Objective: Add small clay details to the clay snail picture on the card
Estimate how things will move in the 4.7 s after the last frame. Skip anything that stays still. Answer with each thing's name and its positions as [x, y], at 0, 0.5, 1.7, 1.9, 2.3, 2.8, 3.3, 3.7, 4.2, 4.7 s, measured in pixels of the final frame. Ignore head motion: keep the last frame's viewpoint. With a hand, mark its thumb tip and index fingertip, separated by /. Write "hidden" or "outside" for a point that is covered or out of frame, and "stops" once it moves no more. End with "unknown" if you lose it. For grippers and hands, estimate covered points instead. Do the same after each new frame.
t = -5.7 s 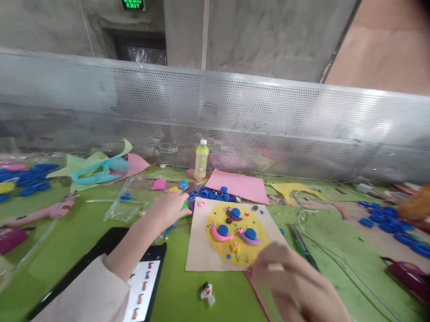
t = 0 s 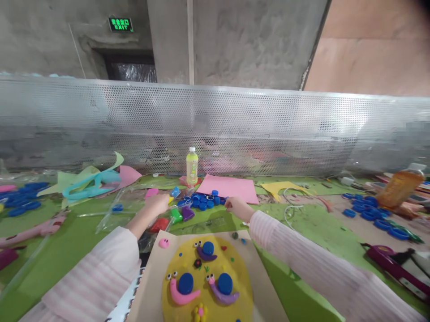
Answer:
bag of green clay: [175, 215] [189, 206] [222, 271] [221, 273] [213, 254] [203, 234] [205, 235] [206, 245] [206, 235] [204, 241]
right hand: [220, 208]/[220, 203] [210, 219]/[211, 204] [222, 299]/[207, 275] [222, 300]/[205, 272] [212, 269]/[215, 245] [210, 247]/[211, 253] [219, 241]/[221, 248] [222, 250]/[226, 256] [220, 234]/[215, 237] [220, 234]/[210, 236]

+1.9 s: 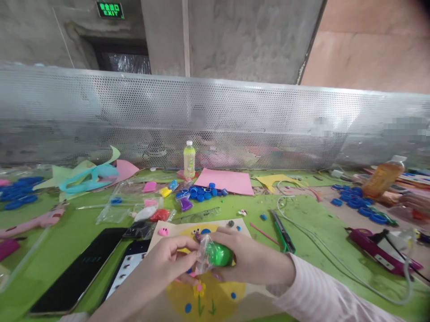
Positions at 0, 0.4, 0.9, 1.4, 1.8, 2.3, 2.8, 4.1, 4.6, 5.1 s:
bag of green clay: [216, 253] [209, 237] [199, 220] [201, 221] [202, 229] [202, 222] [200, 227] hidden [186, 208] [186, 208]
left hand: [208, 253]/[205, 260] [205, 241]/[202, 252] [203, 244]/[198, 252] [199, 233]/[195, 243] [205, 243]/[208, 212] [205, 226]/[209, 210] [207, 227]/[207, 215] unknown
right hand: [217, 276]/[202, 253] [208, 251]/[211, 230] [206, 232]/[208, 237] [214, 227]/[217, 232] [218, 233]/[221, 238] [215, 220]/[210, 223] [216, 221]/[206, 222] [257, 229]/[257, 234] [248, 259]/[245, 252] [254, 269]/[250, 253]

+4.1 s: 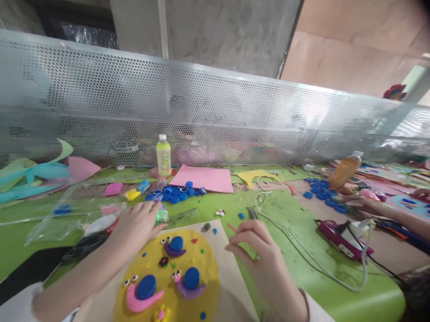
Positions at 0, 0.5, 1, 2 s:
right hand: [230, 238]/[230, 245] [223, 269]/[220, 261] [229, 281]/[225, 262] [230, 290]/[226, 267]

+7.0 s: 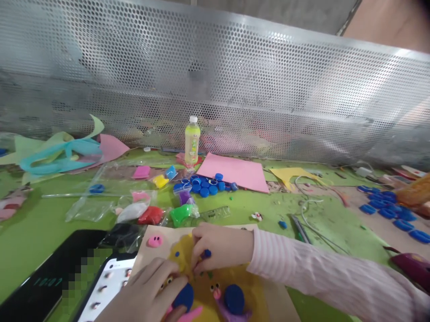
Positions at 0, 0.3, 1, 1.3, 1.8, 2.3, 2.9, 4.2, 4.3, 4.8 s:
left hand: [184, 308]/[189, 289] [184, 303]/[191, 290] [180, 285]/[185, 284] [182, 286]/[189, 279] [185, 293]/[193, 279] [184, 301]/[191, 280] [183, 319]/[190, 274] [182, 321]/[190, 277] [182, 321]/[190, 277] [182, 311]/[190, 269]
right hand: [192, 276]/[192, 273] [191, 275]/[191, 273] [189, 272]/[187, 266] [204, 268]/[198, 275] [208, 291]/[205, 286] [209, 292]/[206, 296] [211, 298]/[201, 285] [206, 305]/[198, 280] [207, 302]/[198, 278] [206, 310]/[202, 281]

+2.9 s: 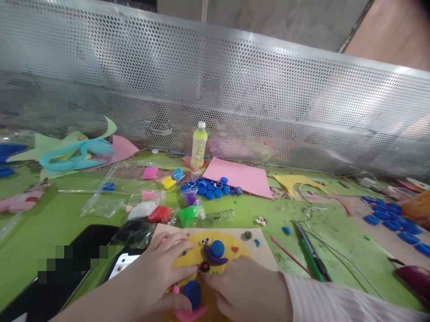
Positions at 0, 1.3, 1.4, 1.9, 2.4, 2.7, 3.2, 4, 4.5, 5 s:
bag of green clay: [189, 215] [189, 215] [189, 215] [189, 215] [189, 215] [189, 215] [192, 210] [206, 220] [214, 230] [215, 233]
left hand: [190, 314]/[196, 272] [190, 314]/[196, 275] [190, 315]/[196, 275] [189, 306]/[196, 267] [186, 309]/[197, 270] [189, 292]/[199, 266] [196, 213]/[193, 199] [211, 225]/[216, 215] [221, 241]/[227, 219] [222, 244]/[229, 220]
right hand: [217, 295]/[207, 283] [212, 302]/[204, 278] [213, 299]/[204, 276] [212, 306]/[207, 280] [212, 306]/[202, 277] [224, 282]/[209, 275] [263, 228]/[245, 221] [235, 225]/[230, 227] [226, 228]/[223, 230] [237, 230]/[230, 230]

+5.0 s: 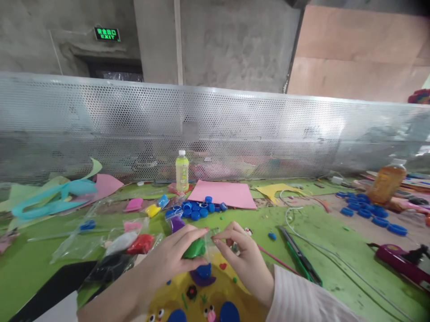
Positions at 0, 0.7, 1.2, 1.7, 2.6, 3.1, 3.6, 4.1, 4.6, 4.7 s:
bag of green clay: [196, 248] [182, 233] [183, 237] [176, 238] stops
tiny green clay piece: [213, 238] [217, 248] [216, 257] [214, 266] [190, 261] [191, 261] [190, 278] [188, 294] [193, 278] [193, 274]
left hand: [204, 259]/[207, 232] [187, 236]/[186, 224] [183, 242]/[182, 225] [130, 238]/[124, 245] [189, 258]/[192, 269] [192, 264]/[192, 273] [188, 278]/[186, 287] [184, 294]/[186, 301] [188, 278]/[189, 284] [186, 274]/[190, 278]
right hand: [216, 240]/[211, 242] [222, 249]/[216, 253] [217, 255]/[216, 263] [216, 261]/[218, 268] [195, 262]/[191, 265] [192, 264]/[190, 264] [205, 261]/[199, 264] [205, 268]/[196, 274] [201, 278]/[195, 283] [196, 278]/[192, 282]

